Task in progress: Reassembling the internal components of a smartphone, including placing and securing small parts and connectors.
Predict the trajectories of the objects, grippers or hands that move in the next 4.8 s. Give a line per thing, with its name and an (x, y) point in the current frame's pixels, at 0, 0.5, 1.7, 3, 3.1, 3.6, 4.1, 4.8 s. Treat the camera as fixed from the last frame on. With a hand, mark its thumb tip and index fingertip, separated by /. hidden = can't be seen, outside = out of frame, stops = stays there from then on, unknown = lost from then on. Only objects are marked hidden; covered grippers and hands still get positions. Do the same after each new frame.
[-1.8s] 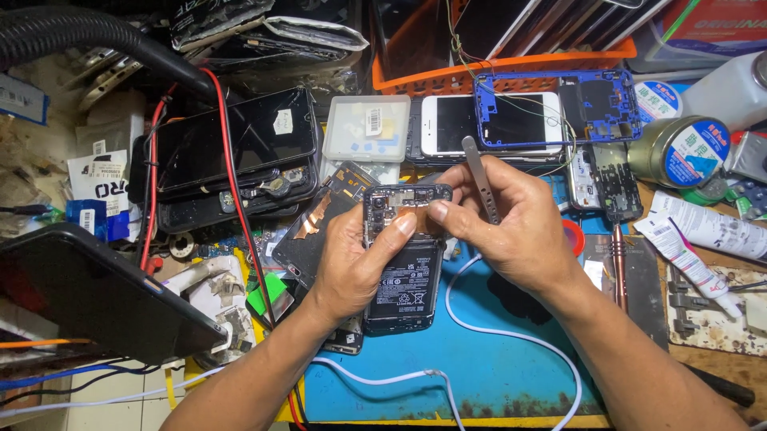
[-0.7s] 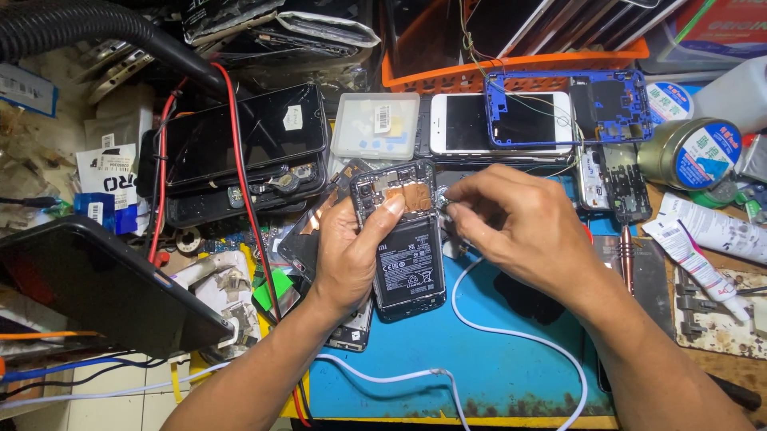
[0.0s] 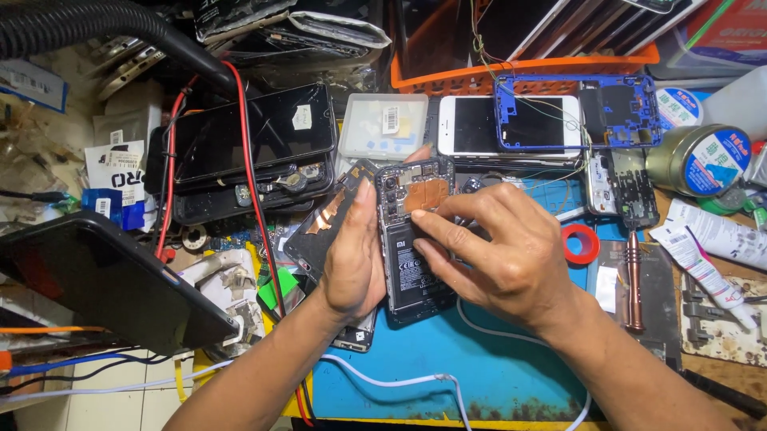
opened black smartphone with exposed battery and copper shield: (415, 242) (408, 235) (410, 239) (403, 233) (402, 231) (400, 231) (403, 236) (410, 243)
left hand: (366, 182)/(426, 153) (367, 186)/(417, 169) (382, 202)/(403, 161) (414, 207)/(432, 183) (410, 206)/(422, 188) (410, 202)/(427, 187) (410, 209)/(422, 195) (420, 220)/(430, 212)
right hand: (417, 234)/(418, 213) (393, 282)/(414, 220) (400, 274)/(414, 219) (449, 200)/(444, 181) (444, 209)/(439, 187) (441, 214)/(434, 198) (445, 212)/(439, 202) (449, 219)/(446, 212)

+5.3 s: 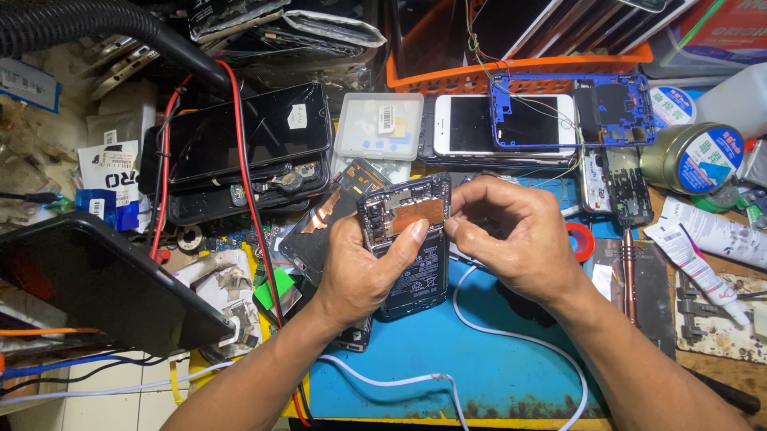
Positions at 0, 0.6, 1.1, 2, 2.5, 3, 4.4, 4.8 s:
opened black smartphone with exposed battery and copper shield: (409, 247) (405, 240) (405, 244) (408, 235) (410, 234) (425, 241) (430, 255) (430, 255)
metal tweezers: hidden hidden hidden hidden hidden (550, 143) (497, 212) (496, 218)
left hand: (422, 227)/(436, 210) (414, 206)/(424, 211) (419, 214)/(428, 218) (414, 204)/(423, 204) (399, 200)/(399, 201) (409, 204)/(411, 199) (410, 208)/(417, 193) (412, 207)/(415, 205)
right hand: (448, 223)/(449, 218) (452, 219)/(439, 206) (454, 217)/(444, 207) (467, 216)/(475, 221) (497, 232)/(505, 240) (508, 161)/(554, 125) (448, 217)/(482, 205) (447, 219)/(481, 210)

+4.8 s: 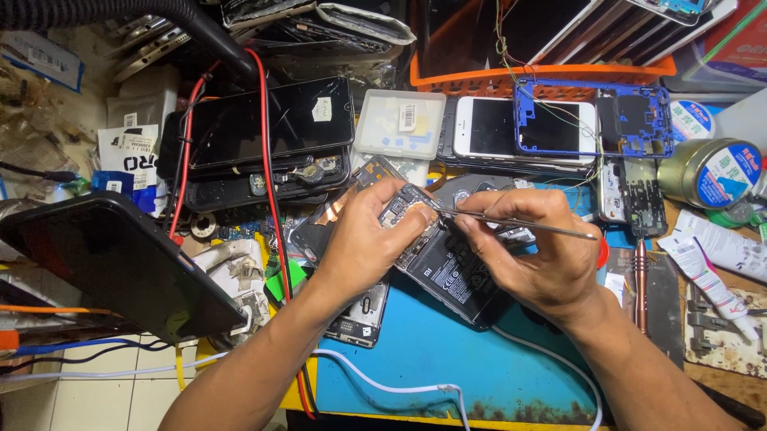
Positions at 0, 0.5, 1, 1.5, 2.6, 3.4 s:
metal tweezers: (515, 223) (510, 236) stops
right hand: (464, 220)/(500, 213) (459, 231)/(489, 223) (460, 232)/(490, 221) (458, 230)/(488, 224) (461, 235)/(486, 227) (462, 235)/(482, 231)

